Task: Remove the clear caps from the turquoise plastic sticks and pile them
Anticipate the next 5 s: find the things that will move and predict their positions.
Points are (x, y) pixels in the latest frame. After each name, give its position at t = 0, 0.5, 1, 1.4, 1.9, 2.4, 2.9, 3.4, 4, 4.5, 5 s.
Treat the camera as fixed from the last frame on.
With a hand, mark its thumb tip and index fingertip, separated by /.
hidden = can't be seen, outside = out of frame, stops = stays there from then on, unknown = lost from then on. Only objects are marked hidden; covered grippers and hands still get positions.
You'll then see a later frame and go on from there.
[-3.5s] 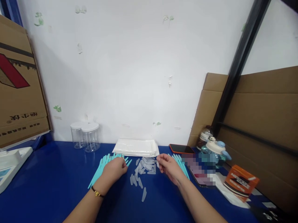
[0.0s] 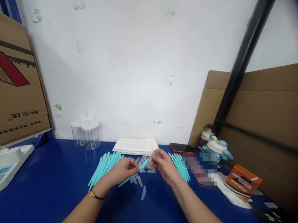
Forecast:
turquoise plastic stick: (134, 173) (140, 177) (173, 186) (174, 189) hidden hidden hidden hidden hidden hidden hidden
turquoise plastic stick: hidden hidden hidden hidden hidden (133, 166) (135, 170) (135, 171) (172, 185) hidden hidden
clear plastic cap: (151, 159) (149, 160) (163, 167) hidden hidden hidden hidden hidden hidden hidden hidden
clear plastic cap: hidden hidden hidden hidden hidden (154, 157) (151, 157) (148, 160) hidden hidden hidden
left hand: (140, 168)/(138, 173) (146, 168)/(144, 173) (120, 161)/(119, 159) (122, 166)/(119, 165) (119, 163)/(118, 167) (140, 159)/(141, 167) (143, 166)/(142, 173) (143, 167)/(141, 173) (119, 158)/(119, 157) (120, 166)/(120, 167) (124, 160)/(122, 164)
right hand: (154, 155)/(154, 155) (151, 156)/(151, 157) (162, 169)/(162, 168) (157, 168)/(154, 168) (153, 172)/(151, 172) (156, 154)/(157, 155) (153, 155)/(154, 157) (148, 160)/(150, 160) (164, 166)/(162, 167) (154, 166)/(151, 165) (149, 163)/(149, 164)

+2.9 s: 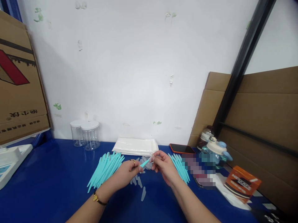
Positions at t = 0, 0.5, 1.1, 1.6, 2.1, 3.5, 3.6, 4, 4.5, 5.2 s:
turquoise plastic stick: (135, 171) (135, 172) (172, 186) hidden hidden hidden hidden hidden hidden hidden
turquoise plastic stick: hidden hidden hidden hidden (118, 169) (134, 176) (136, 178) (168, 190) (171, 191) hidden
clear plastic cap: hidden hidden hidden hidden (148, 162) (146, 161) (145, 160) (157, 168) hidden hidden
left hand: (143, 167)/(142, 174) (143, 168)/(141, 174) (119, 159)/(119, 158) (120, 167)/(120, 168) (124, 160)/(122, 165) (141, 167)/(140, 170) (144, 166)/(142, 170) (121, 156)/(120, 157) (116, 172)/(116, 170) (122, 166)/(119, 168)
right hand: (153, 156)/(154, 158) (148, 160)/(150, 161) (164, 167)/(162, 168) (154, 167)/(150, 166) (149, 164)/(149, 164) (145, 162)/(147, 162) (145, 161)/(147, 162) (160, 174)/(157, 168) (159, 165)/(156, 166) (153, 163)/(153, 165)

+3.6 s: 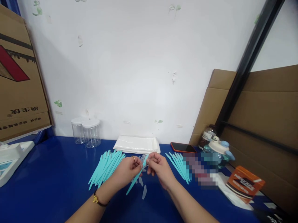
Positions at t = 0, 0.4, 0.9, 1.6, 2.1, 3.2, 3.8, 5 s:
turquoise plastic stick: (137, 176) (169, 188) (172, 189) hidden hidden hidden hidden hidden
turquoise plastic stick: hidden hidden hidden (117, 172) (135, 178) (170, 189) hidden hidden
clear plastic cap: (146, 159) (158, 167) hidden hidden hidden hidden hidden hidden
clear plastic cap: hidden hidden hidden (154, 159) (150, 158) (161, 167) hidden hidden
clear plastic cap: (144, 192) (144, 192) (144, 192) (144, 192) (144, 192) (144, 192) (144, 192) (155, 155)
left hand: (145, 165)/(143, 169) (122, 154)/(121, 155) (117, 170)/(117, 167) (123, 163)/(120, 166) (144, 171)/(141, 171) (126, 160)/(125, 160) (119, 164)/(120, 159) (144, 165)/(143, 167)
right hand: (146, 159)/(148, 160) (161, 172)/(158, 167) (160, 163)/(158, 164) (154, 161)/(154, 163) (150, 158)/(150, 157) (163, 171)/(159, 166) (149, 195)/(145, 193) (157, 152)/(157, 154)

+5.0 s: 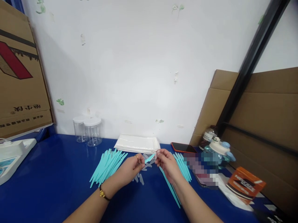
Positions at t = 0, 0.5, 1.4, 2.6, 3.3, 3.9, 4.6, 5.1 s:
turquoise plastic stick: (139, 166) (139, 167) (168, 188) hidden hidden hidden hidden hidden
turquoise plastic stick: hidden hidden hidden (133, 168) (135, 169) (135, 170) (167, 192) hidden
clear plastic cap: hidden hidden (155, 162) (149, 158) (149, 156) (147, 160) hidden hidden
left hand: (144, 164)/(144, 166) (145, 166)/(145, 167) (121, 162)/(120, 161) (138, 164)/(137, 167) (140, 164)/(139, 167) (142, 165)/(140, 169) (121, 163)/(120, 164) (127, 158)/(127, 160)
right hand: (158, 151)/(158, 154) (156, 153)/(156, 155) (159, 165)/(156, 164) (150, 161)/(149, 159) (152, 153)/(150, 153) (148, 156)/(146, 156) (157, 161)/(154, 161) (152, 156)/(152, 159)

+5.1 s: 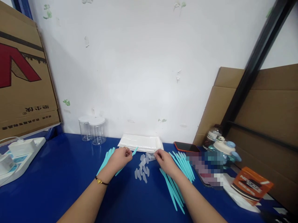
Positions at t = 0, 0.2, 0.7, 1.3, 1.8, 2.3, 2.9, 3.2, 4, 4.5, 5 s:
turquoise plastic stick: (126, 162) (135, 168) (138, 170) (173, 190) hidden hidden hidden hidden hidden hidden hidden
turquoise plastic stick: hidden hidden hidden hidden hidden hidden hidden (129, 160) (139, 166) (140, 165) (145, 163)
clear plastic cap: hidden hidden hidden hidden hidden (149, 166) (163, 151) (158, 151) (153, 159) stops
left hand: (130, 156)/(131, 158) (140, 161)/(141, 164) (141, 166)/(143, 167) (131, 153)/(130, 154) (120, 160)/(121, 155) (119, 159)/(121, 156) (117, 156)/(121, 154) (133, 156)/(135, 154) (142, 165)/(146, 164) (143, 165)/(146, 165) (146, 164)/(147, 165)
right hand: (155, 154)/(155, 158) (156, 150)/(155, 156) (153, 153)/(154, 156) (159, 165)/(159, 165) (156, 168)/(155, 167) (153, 166)/(152, 166) (166, 150)/(165, 147) (162, 151)/(159, 150) (156, 156)/(155, 160) (157, 155)/(155, 160) (154, 157)/(155, 162)

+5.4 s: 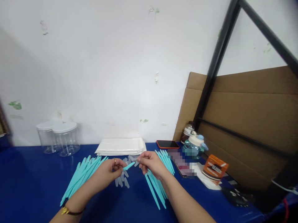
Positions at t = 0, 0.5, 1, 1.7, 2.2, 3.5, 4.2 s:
turquoise plastic stick: (120, 171) (119, 175) (135, 187) (140, 189) (140, 189) (140, 189) hidden
turquoise plastic stick: hidden hidden hidden hidden (97, 172) (128, 186) hidden
clear plastic cap: (137, 162) (131, 167) (140, 166) hidden hidden hidden hidden
clear plastic cap: hidden hidden hidden (123, 184) (129, 162) (133, 165) hidden
left hand: (125, 170)/(127, 169) (127, 171)/(128, 164) (107, 158)/(108, 156) (96, 168)/(100, 164) (105, 163)/(109, 159) (132, 176)/(131, 171) (146, 186)/(149, 171)
right hand: (138, 158)/(139, 160) (133, 162)/(135, 165) (138, 161)/(138, 164) (126, 182)/(128, 178) (131, 168)/(131, 168) (132, 161)/(133, 163) (161, 184)/(157, 175)

